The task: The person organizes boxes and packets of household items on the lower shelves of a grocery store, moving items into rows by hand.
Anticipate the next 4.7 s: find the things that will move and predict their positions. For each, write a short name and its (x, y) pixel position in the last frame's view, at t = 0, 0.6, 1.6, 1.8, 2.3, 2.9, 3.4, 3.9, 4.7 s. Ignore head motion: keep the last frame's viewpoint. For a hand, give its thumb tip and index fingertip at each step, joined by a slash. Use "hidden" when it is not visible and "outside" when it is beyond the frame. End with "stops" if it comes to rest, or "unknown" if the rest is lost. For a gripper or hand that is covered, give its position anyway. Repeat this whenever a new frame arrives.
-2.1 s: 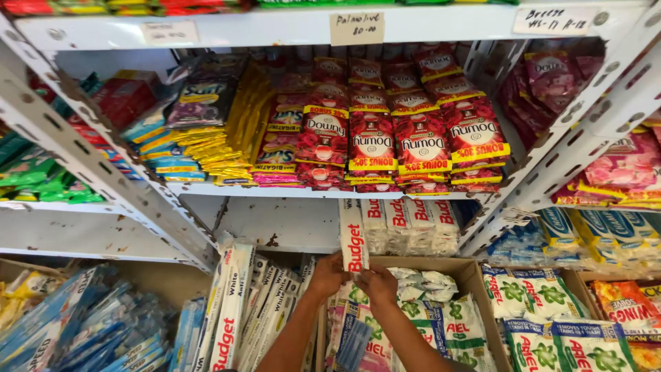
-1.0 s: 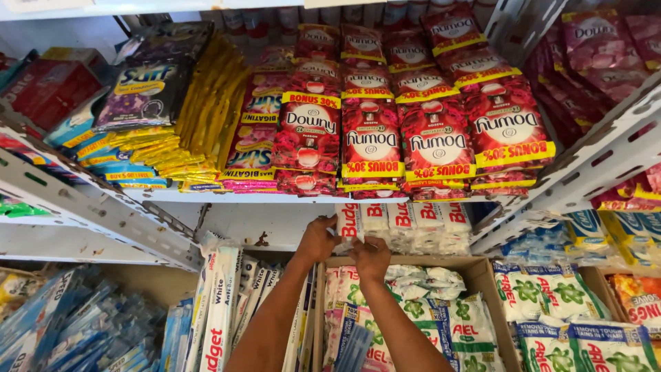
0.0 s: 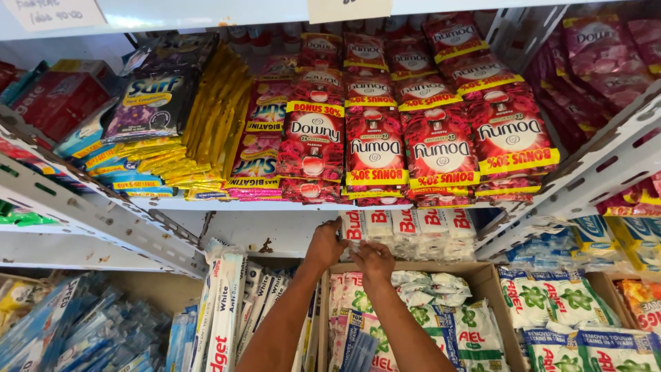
white Budget detergent bar: (353, 226) (353, 221) (344, 217) stops
white Budget detergent bar: hidden hidden (300, 317) (300, 317) (300, 312) (306, 312) (303, 317) (313, 318) (321, 272)
left hand: (348, 242)/(341, 221) (342, 255)/(341, 248) outside outside outside outside (270, 371)/(278, 370) (298, 349)/(312, 356) (310, 344)/(311, 321)
right hand: (363, 247)/(370, 244) (357, 252)/(364, 243) (297, 368)/(297, 366) outside/(300, 371) (286, 370)/outside outside/(293, 371) (283, 369)/outside (304, 356)/(297, 361) (322, 364)/(316, 342)

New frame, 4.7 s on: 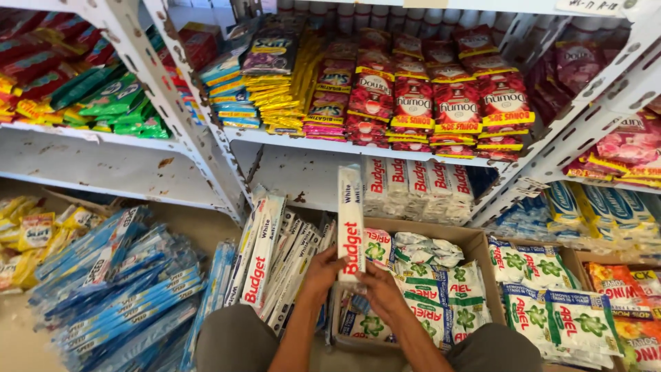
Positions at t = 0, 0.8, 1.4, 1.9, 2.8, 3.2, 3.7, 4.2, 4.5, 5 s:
white Budget detergent bar: (351, 224) (382, 191) (380, 182) (380, 182) (367, 177) stops
left hand: (348, 260)/(348, 247) (373, 222)/(379, 206) (375, 193)/(374, 177) (376, 191)/(372, 177) (305, 245)/(299, 235) (250, 299)/(246, 295) (254, 305)/(239, 299) (258, 289)/(212, 299) (255, 285)/(224, 302) (241, 282)/(234, 293)
right hand: (357, 274)/(352, 261) (387, 211)/(382, 204) (385, 198)/(392, 184) (386, 191)/(392, 183) (344, 220)/(350, 216) (311, 313)/(309, 303) (316, 342)/(309, 320) (309, 342)/(304, 323) stops

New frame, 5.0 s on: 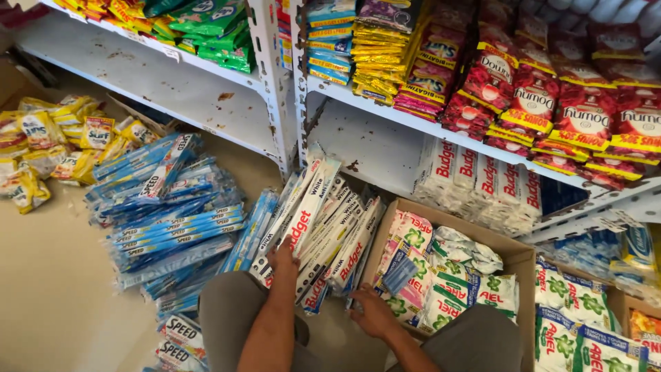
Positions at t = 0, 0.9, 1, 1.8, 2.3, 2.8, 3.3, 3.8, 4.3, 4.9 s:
white Budget detergent bar: (310, 207) (315, 208) (317, 208) (384, 215) (401, 197) (409, 183) (414, 171) (417, 168) (419, 167) (414, 161)
left hand: (289, 236)/(278, 244) (318, 255)/(297, 247) (323, 255)/(306, 249) (379, 263)/(366, 242) (401, 239)/(389, 221) (387, 214)/(393, 205) (399, 196)/(400, 188) (403, 182)/(404, 175) (405, 180)/(406, 171) (391, 185)/(388, 184)
right hand: (351, 315)/(350, 295) (348, 313)/(347, 294) (348, 313)/(347, 294) (380, 259)/(377, 248) (397, 235)/(394, 227) (406, 228)/(409, 218) (413, 205)/(417, 201) (414, 198)/(412, 199) (413, 198)/(413, 201) (407, 209)/(406, 206)

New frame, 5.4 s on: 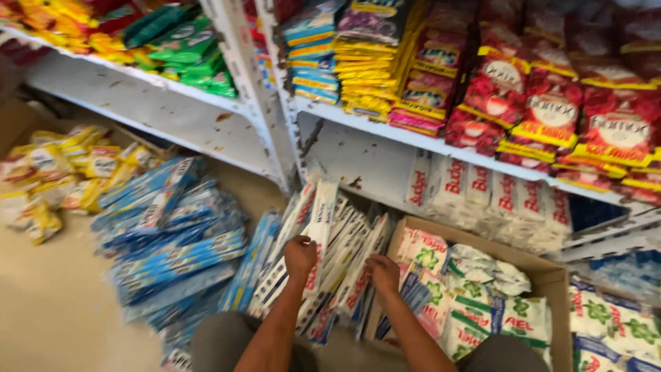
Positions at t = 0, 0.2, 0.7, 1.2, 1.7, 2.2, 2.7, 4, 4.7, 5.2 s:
white Budget detergent bar: (319, 236) (319, 236) (317, 239) (328, 233) (358, 224) (392, 211) (417, 207) (424, 186) (421, 179) (421, 179)
left hand: (313, 242)/(309, 240) (304, 266)/(294, 258) (309, 283)/(296, 272) (322, 278)/(319, 269) (346, 267)/(344, 249) (374, 254)/(374, 242) (399, 246)/(399, 236) (411, 200)/(414, 192) (387, 226)/(387, 223) (349, 295)/(343, 288)
right hand: (371, 262)/(369, 256) (342, 274)/(338, 268) (321, 286)/(321, 277) (335, 280)/(331, 270) (360, 266)/(357, 257) (390, 255)/(387, 247) (412, 249)/(412, 240) (428, 212)/(428, 213) (409, 236)/(406, 233) (350, 291)/(347, 296)

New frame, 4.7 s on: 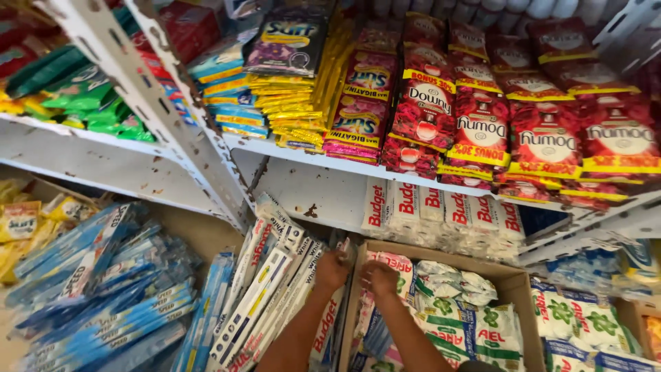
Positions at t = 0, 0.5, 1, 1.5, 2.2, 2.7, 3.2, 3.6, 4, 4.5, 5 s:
white Budget detergent bar: (330, 308) (330, 308) (319, 312) (323, 315) (325, 296) (354, 287) (369, 246) (373, 221) (372, 212) stops
left hand: (345, 261)/(345, 258) (314, 347)/(307, 339) (322, 358)/(318, 351) (307, 347)/(310, 334) (303, 331)/(309, 318) (333, 328)/(336, 313) (356, 301)/(362, 287) (359, 259)/(367, 244) (360, 239)/(365, 228) (359, 231)/(362, 222) (361, 234)/(361, 225)
right hand: (370, 266)/(367, 263) (318, 335)/(317, 342) (326, 334)/(314, 345) (322, 349)/(313, 353) (322, 331)/(316, 328) (348, 330)/(343, 321) (367, 303)/(372, 289) (376, 263)/(381, 257) (378, 244)/(381, 241) stops

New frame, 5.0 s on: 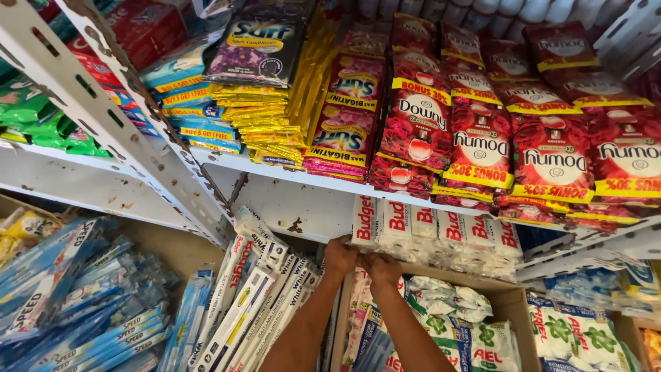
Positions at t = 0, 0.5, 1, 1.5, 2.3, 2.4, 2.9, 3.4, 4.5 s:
white Budget detergent bar: hidden hidden hidden (320, 320) (320, 332) (321, 333) (324, 338) (333, 339) outside
left hand: (354, 247)/(354, 237) (355, 246)/(356, 240) (328, 285)/(328, 277) (301, 358)/(297, 351) outside outside outside (325, 367)/(340, 367) (187, 337)/(178, 335)
right hand: (371, 254)/(372, 252) (371, 252)/(372, 249) (341, 288)/(339, 284) (310, 368)/(306, 362) outside outside outside outside outside

